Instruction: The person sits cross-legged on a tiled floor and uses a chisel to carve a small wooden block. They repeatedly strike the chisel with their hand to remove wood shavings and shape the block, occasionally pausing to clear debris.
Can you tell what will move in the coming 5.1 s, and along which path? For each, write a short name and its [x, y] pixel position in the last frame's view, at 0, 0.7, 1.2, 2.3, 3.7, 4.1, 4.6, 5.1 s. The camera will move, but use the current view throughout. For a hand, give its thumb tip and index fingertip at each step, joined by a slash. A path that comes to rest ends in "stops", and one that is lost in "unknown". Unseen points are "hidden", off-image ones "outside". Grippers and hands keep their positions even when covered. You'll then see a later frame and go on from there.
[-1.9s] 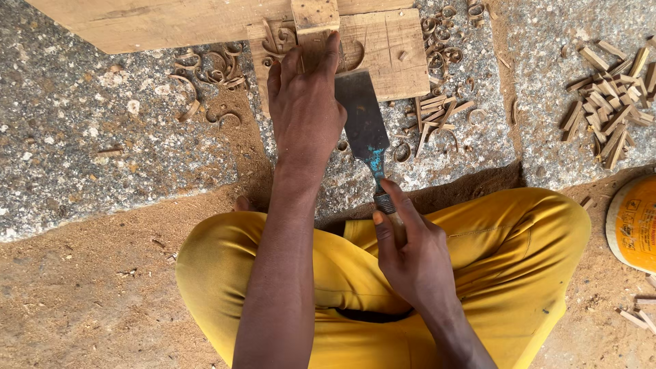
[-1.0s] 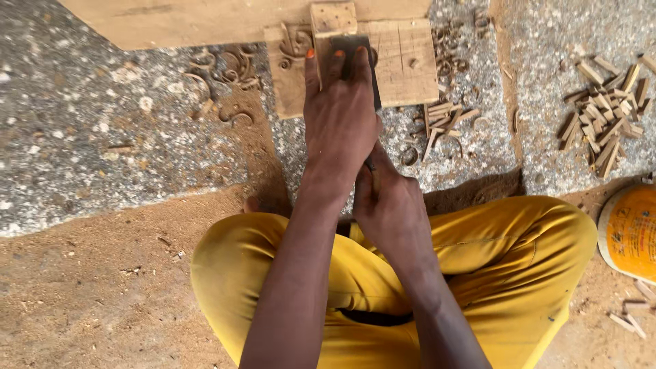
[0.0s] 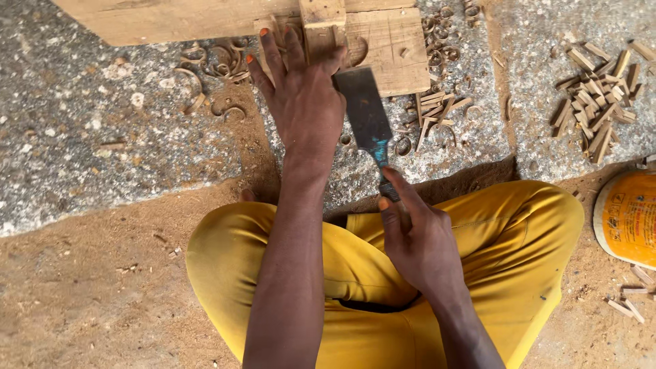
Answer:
wide chisel with wooden handle: [378, 154] [363, 129] [355, 113] [392, 162] [384, 154] [361, 118] [356, 114] [405, 150]
thin tapered wooden peg: [336, 37] [335, 37] hidden [339, 60] [338, 54] [332, 30] [336, 36] [341, 41]
left hand: [321, 86]/[341, 58] [333, 83]/[347, 66] [320, 82]/[343, 52] [332, 86]/[337, 26] [327, 74]/[330, 34] [322, 92]/[335, 61] [322, 91]/[332, 54] [338, 80]/[343, 58]
right hand: [383, 205]/[387, 168] [362, 177]/[365, 139] [350, 166]/[355, 128] [388, 207]/[397, 177] [386, 202]/[390, 167] [367, 171]/[368, 134] [358, 165]/[362, 127] [401, 193]/[407, 165]

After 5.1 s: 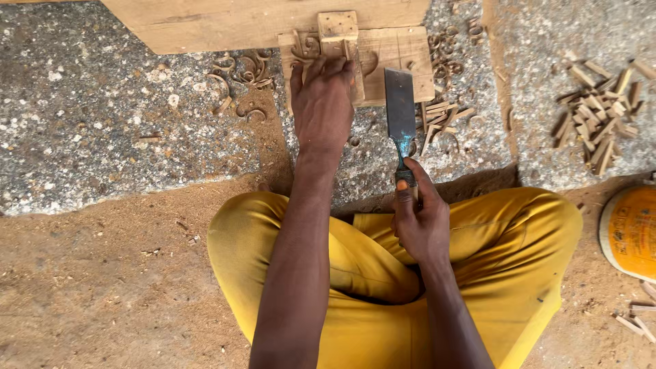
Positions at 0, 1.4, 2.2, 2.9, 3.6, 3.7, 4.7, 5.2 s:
wide chisel with wooden handle: [404, 147] [363, 122] [393, 128] [361, 116] [425, 165] [422, 166] [413, 165] [452, 163]
left hand: [345, 86]/[350, 68] [324, 91]/[346, 72] [315, 87]/[315, 35] [328, 94]/[344, 73] [328, 80]/[351, 71] [329, 82]/[347, 78] [361, 65]/[343, 34] [355, 63]/[335, 27]
right hand: [400, 185]/[407, 161] [364, 162]/[366, 131] [392, 170]/[396, 141] [360, 155]/[362, 123] [422, 202]/[427, 178] [419, 201]/[423, 179] [416, 200]/[417, 179] [446, 194]/[456, 166]

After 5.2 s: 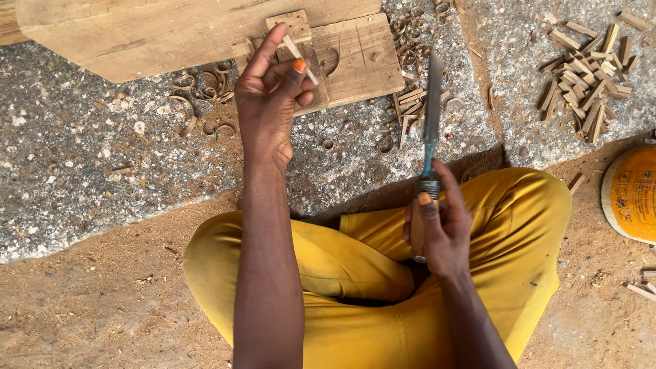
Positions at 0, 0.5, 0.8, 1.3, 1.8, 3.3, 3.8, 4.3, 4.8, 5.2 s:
wide chisel with wooden handle: [428, 161] [411, 161] [413, 161] [410, 160] [407, 161] [350, 160] [342, 158] [338, 153] [325, 129] [322, 117]
thin tapered wooden peg: [299, 58] [305, 64] [310, 67] [317, 72] [313, 76] [296, 59] [293, 58] [291, 55] [284, 57] [284, 57]
left hand: [306, 67]/[281, 29] [310, 70]/[288, 41] [315, 70]/[297, 43] [311, 67]/[302, 46] [299, 60]/[294, 47] [298, 98]/[302, 73] [293, 95]/[299, 72] [292, 93]/[298, 71] [301, 97]/[310, 83] [302, 101]/[306, 73]
right hand: [424, 196]/[434, 162] [409, 197]/[417, 168] [411, 197]/[417, 168] [409, 196]/[414, 169] [405, 198]/[411, 170] [356, 211]/[362, 174] [348, 208]/[353, 170] [343, 202]/[346, 163] [328, 179]/[329, 139] [320, 169]/[322, 129]

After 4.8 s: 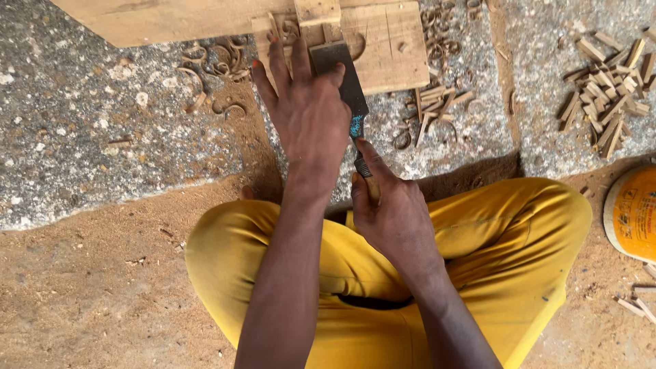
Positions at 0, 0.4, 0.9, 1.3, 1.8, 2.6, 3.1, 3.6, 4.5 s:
wide chisel with wooden handle: [356, 126] [353, 113] [390, 129] [400, 156] [400, 154] [373, 157] [366, 153] [355, 127] [413, 140]
thin tapered wooden peg: [328, 34] [328, 34] [328, 34] [331, 49] [335, 44] [331, 41] [328, 37] [325, 35] [337, 49]
left hand: [330, 89]/[341, 74] [330, 92]/[338, 63] [321, 77]/[330, 32] [334, 81]/[340, 53] [346, 70]/[342, 50] [311, 86]/[331, 53] [312, 92]/[328, 49] [318, 96]/[339, 67] [318, 85]/[340, 62]
right hand: [357, 181]/[362, 138] [350, 170]/[355, 127] [384, 183]/[389, 149] [396, 202]/[405, 171] [395, 198]/[404, 169] [372, 211]/[381, 175] [367, 207]/[375, 165] [352, 183]/[361, 139] [406, 189]/[412, 157]

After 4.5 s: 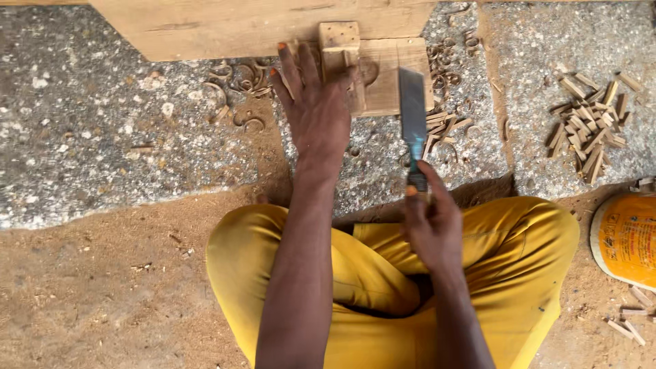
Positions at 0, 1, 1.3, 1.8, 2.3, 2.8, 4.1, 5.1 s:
wide chisel with wooden handle: [415, 150] [391, 121] [507, 115] [613, 177] [600, 167] [601, 168] [416, 191] [430, 179]
thin tapered wooden peg: [348, 70] [336, 62] [344, 67] [399, 115] [428, 121] hidden hidden hidden
small square wooden stick: hidden hidden hidden hidden hidden hidden [590, 149] [461, 184]
left hand: [330, 100]/[351, 81] [351, 77]/[327, 41] [359, 78]/[335, 43] [405, 121]/[408, 85] [411, 126]/[416, 109] [437, 156]/[431, 150] [430, 197]/[426, 190] [440, 190]/[423, 157]
right hand: [409, 193]/[413, 166] [396, 164]/[402, 136] [495, 159]/[502, 131] [587, 208]/[601, 190] [581, 196]/[594, 177] [561, 203]/[582, 183] [598, 159]/[594, 156] [465, 188]/[454, 181]

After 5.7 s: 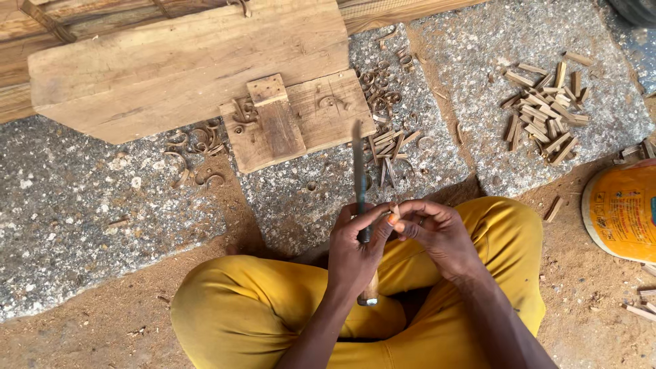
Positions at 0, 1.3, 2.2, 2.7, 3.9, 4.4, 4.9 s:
wide chisel with wooden handle: [363, 210] [342, 172] [366, 155] [323, 166] [357, 205] [359, 205] [354, 202]
small square wooden stick: [396, 213] [367, 205] [363, 200] [335, 200] [279, 184] [283, 134] [271, 121]
left hand: [393, 224]/[390, 207] [364, 212]/[363, 196] [358, 204]/[356, 186] [330, 200]/[327, 188] [292, 196]/[270, 175] [285, 142]/[274, 117] [276, 135]/[263, 118]
right hand: [398, 227]/[394, 213] [360, 216]/[353, 231] [378, 194]/[368, 193] [344, 208]/[349, 194] [372, 246]/[362, 247] [372, 237]/[362, 246] [361, 234]/[353, 240]

